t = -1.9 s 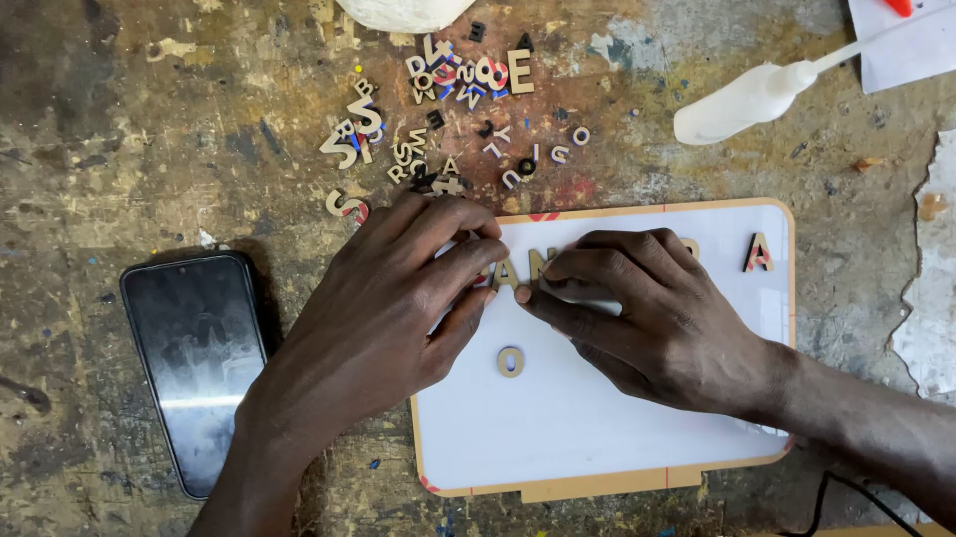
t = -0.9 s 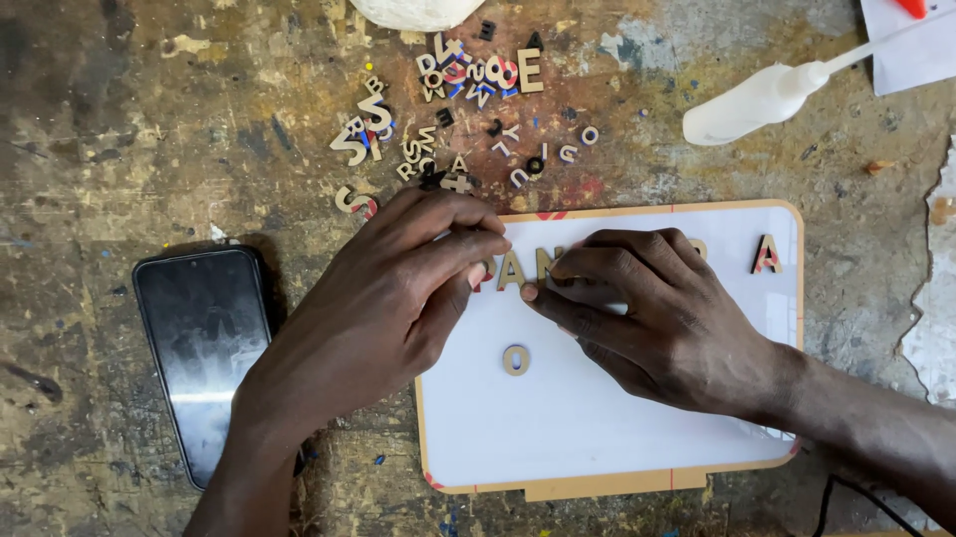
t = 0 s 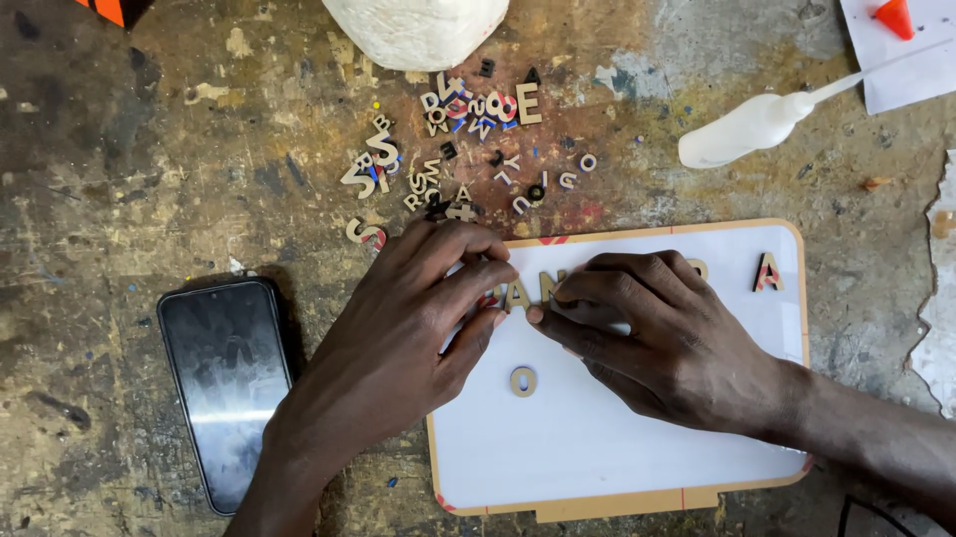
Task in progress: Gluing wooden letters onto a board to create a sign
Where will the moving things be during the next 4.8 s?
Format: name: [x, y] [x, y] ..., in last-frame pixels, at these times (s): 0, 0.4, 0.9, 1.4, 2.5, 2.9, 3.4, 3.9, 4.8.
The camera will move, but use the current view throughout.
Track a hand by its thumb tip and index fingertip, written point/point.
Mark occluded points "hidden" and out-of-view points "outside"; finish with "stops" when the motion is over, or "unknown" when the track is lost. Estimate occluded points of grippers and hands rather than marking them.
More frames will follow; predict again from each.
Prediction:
white sign board with tan wooden border: [617, 367] [617, 367] [702, 441] [710, 414] [680, 338] [735, 309] [705, 279] stops
left hand: [503, 312]/[512, 281] [501, 313]/[518, 262] [543, 477]/[564, 413] [526, 455]/[543, 396] [571, 493]/[547, 421] [629, 459]/[628, 424] [627, 411]/[626, 395] [637, 405]/[636, 393] [634, 393]/[636, 389]
right hand: [575, 335]/[535, 312] [576, 345]/[561, 288] [657, 427]/[629, 382] [681, 403]/[644, 375] [741, 274]/[727, 215] [851, 226]/[815, 207] [699, 423]/[689, 398] [693, 408]/[682, 382] [697, 395]/[676, 378]

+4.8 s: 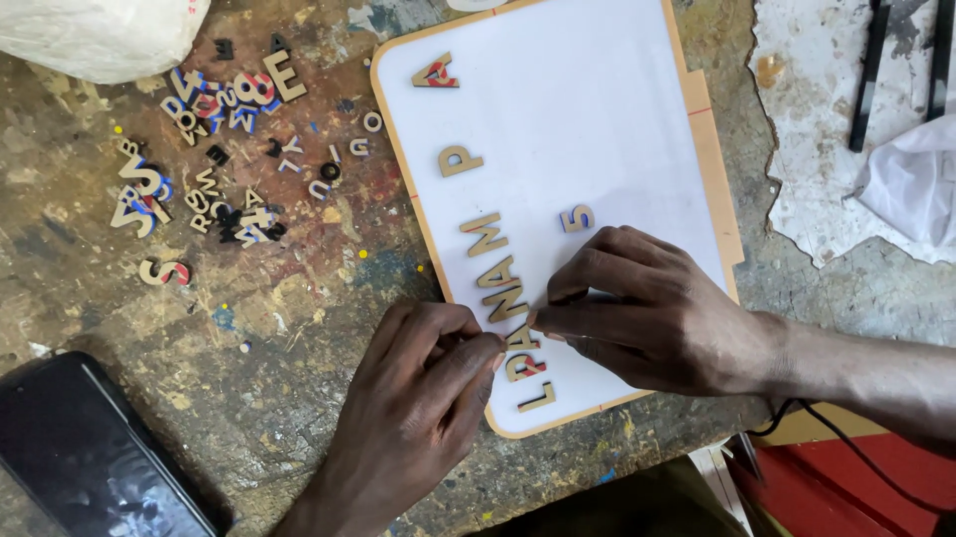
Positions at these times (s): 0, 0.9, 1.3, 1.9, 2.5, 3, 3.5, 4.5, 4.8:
left hand: [492, 354]/[497, 348] [492, 353]/[496, 347] [497, 354]/[496, 350] [495, 356]/[499, 349] [498, 355]/[500, 346] [499, 360]/[504, 348] [500, 362]/[508, 350] [517, 348]/[505, 358] [513, 350]/[515, 355]
right hand: [560, 334]/[537, 324] [549, 337]/[536, 326] [551, 338]/[541, 326] [558, 329]/[538, 324] [568, 314]/[565, 308] [572, 328]/[542, 330] [582, 346]/[540, 334] [575, 343]/[549, 342] [573, 330]/[538, 330]

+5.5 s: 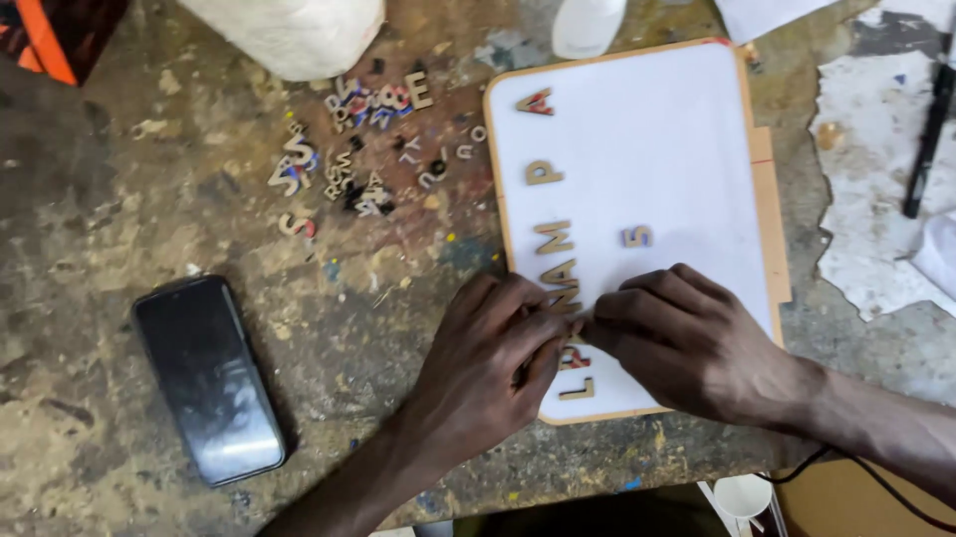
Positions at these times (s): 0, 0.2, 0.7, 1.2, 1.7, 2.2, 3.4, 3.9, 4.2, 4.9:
white sign board with tan wooden border: [635, 231] [635, 231] [635, 231] [635, 231] [611, 269] [606, 297] [537, 135] [565, 122] [570, 118] [577, 120]
left hand: [560, 334]/[573, 323] [556, 341]/[571, 328] [529, 341]/[531, 331] [529, 331]/[521, 326] [483, 325]/[497, 291] [514, 465]/[477, 353] [271, 254]/[223, 176] [330, 259]/[241, 173] [330, 254]/[312, 182] [335, 257]/[332, 197]
right hand: [616, 342]/[581, 328] [621, 340]/[580, 328] [638, 327]/[606, 295] [647, 273]/[631, 230] [617, 304]/[601, 266] [653, 183]/[658, 105] [791, 109]/[814, 50] [791, 118]/[824, 72] [801, 124]/[833, 76] [803, 126]/[832, 83]

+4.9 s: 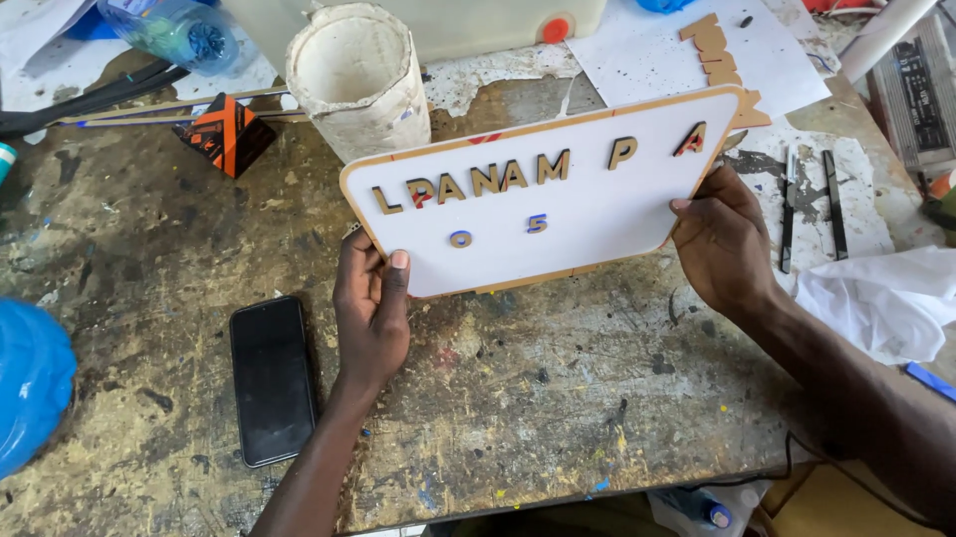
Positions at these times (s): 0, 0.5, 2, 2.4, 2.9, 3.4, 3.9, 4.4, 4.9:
white sign board with tan wooden border: [538, 192] [524, 229] [538, 356] stops
white glue bottle with thin nozzle: [562, 113] [562, 113] [562, 113] [562, 113] [614, 178] [692, 202] [670, 203] [668, 194] [662, 200]
wooden letter E: [446, 188] [446, 188] [446, 188] [447, 185] [497, 217] [552, 253] [544, 256] [597, 300] [574, 278]
left hand: [391, 257]/[393, 226] [373, 253]/[387, 238] [405, 275]/[375, 299] [451, 202]/[450, 171] [471, 213]/[468, 184] [550, 260]/[561, 231] [549, 272]/[553, 245] [601, 316]/[595, 294] [581, 294]/[570, 277]
right hand: [678, 203]/[684, 179] [672, 212]/[671, 189] [632, 235]/[616, 230] [569, 170]/[590, 108] [610, 190]/[613, 175] [680, 209]/[668, 191] [676, 223]/[669, 203] [686, 224]/[694, 194] [692, 219]/[698, 191]

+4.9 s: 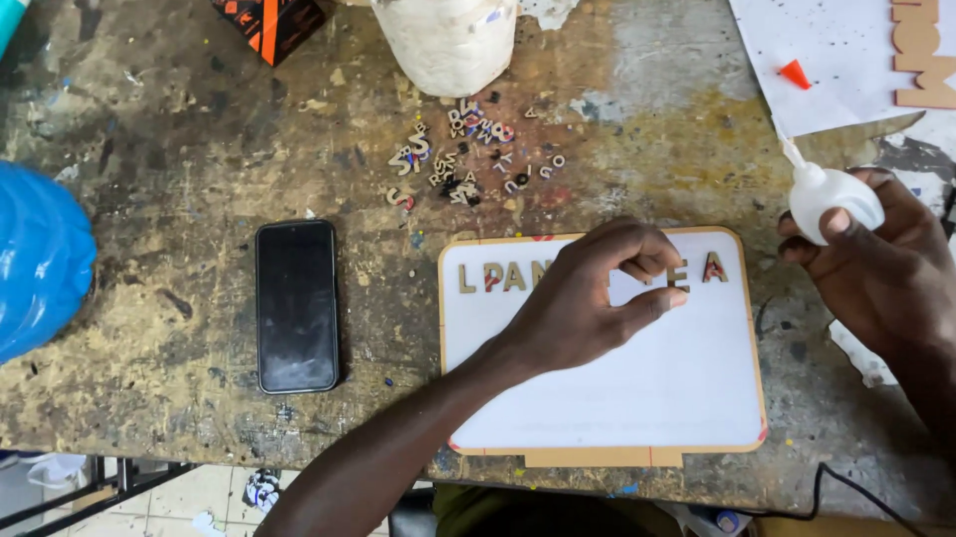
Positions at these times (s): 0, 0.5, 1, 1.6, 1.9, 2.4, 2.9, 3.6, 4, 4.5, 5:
white glue bottle with thin nozzle: [834, 203] [857, 205] [856, 210] [842, 233] [840, 233] [837, 232] [827, 237] [826, 240] stops
wooden letter E: [677, 276] [647, 218] [703, 256] [689, 255] stops
left hand: [681, 297]/[671, 273] [615, 224]/[619, 201] [678, 280]/[685, 254] [662, 279]/[672, 247] [661, 279]/[671, 245] [661, 279]/[671, 247] stops
right hand: [834, 222]/[850, 187] [860, 218]/[850, 199] [834, 217]/[828, 217] [800, 244]/[810, 225] [800, 242]/[811, 227] [796, 243]/[810, 225] [790, 250]/[805, 227] [786, 254]/[801, 230] [786, 261]/[804, 237] [788, 259]/[805, 238] [794, 254]/[806, 234]

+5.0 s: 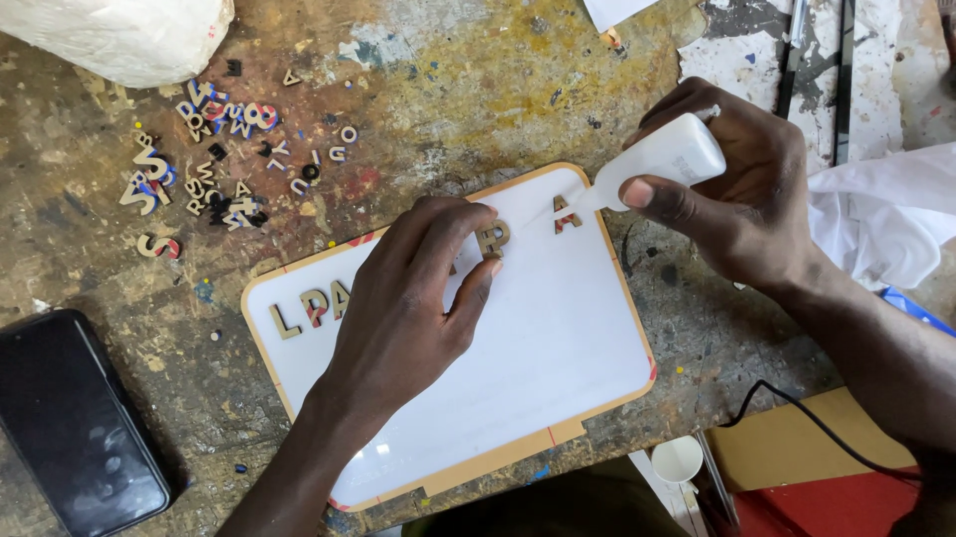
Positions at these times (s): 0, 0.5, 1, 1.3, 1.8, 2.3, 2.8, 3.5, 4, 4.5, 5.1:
white glue bottle with thin nozzle: [662, 161] [661, 159] [670, 154] [724, 84] [665, 117] [630, 119] stops
wooden letter E: [490, 239] [493, 238] [495, 238] [501, 240] [529, 229] stops
left hand: [489, 258]/[492, 225] [493, 259]/[493, 222] [494, 260]/[495, 223] [503, 259]/[503, 219] [530, 248]/[532, 202] [529, 247]/[527, 200] [527, 248]/[529, 194] [530, 248]/[532, 193] [537, 244]/[534, 196] [523, 243]/[524, 203] [524, 242]/[526, 202]
right hand: [626, 185]/[636, 153] [625, 182]/[636, 149] [629, 177]/[643, 146] [713, 96]/[703, 76] [619, 152]/[650, 89] [620, 147]/[622, 80] [820, 39]/[810, 43] [566, 225]/[532, 217] [568, 229]/[528, 215] [574, 223]/[531, 211] [574, 222]/[536, 213]

